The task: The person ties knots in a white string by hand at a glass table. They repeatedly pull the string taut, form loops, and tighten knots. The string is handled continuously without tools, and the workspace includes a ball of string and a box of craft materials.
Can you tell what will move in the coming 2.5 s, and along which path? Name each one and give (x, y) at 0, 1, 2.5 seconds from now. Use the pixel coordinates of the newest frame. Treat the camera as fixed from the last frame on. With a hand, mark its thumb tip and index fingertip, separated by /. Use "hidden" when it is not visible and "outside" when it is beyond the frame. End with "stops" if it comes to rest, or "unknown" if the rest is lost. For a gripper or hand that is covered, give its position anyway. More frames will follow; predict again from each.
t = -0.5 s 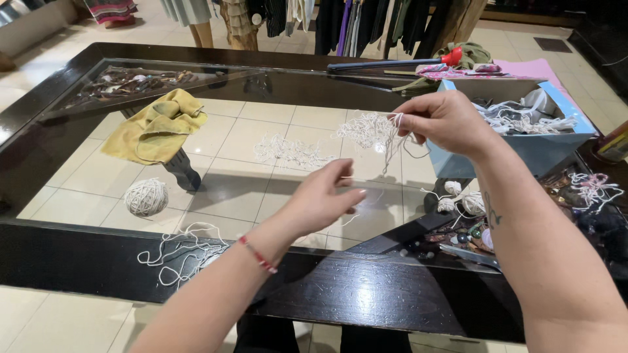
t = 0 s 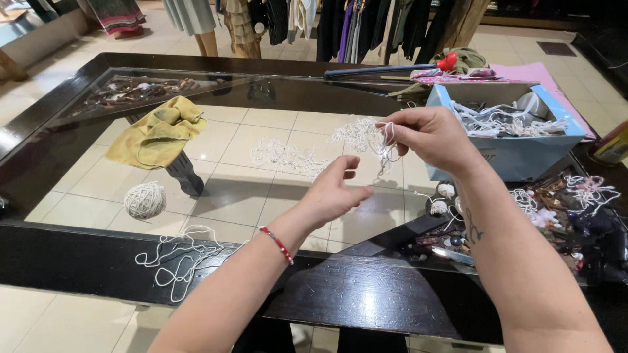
length of white string: (386, 152) (372, 141) (442, 151)
left hand: (372, 193)/(358, 161) (295, 145)/(302, 149) (340, 199)/(337, 176)
right hand: (390, 130)/(382, 124) (424, 114)/(420, 120) (494, 90)/(481, 95)

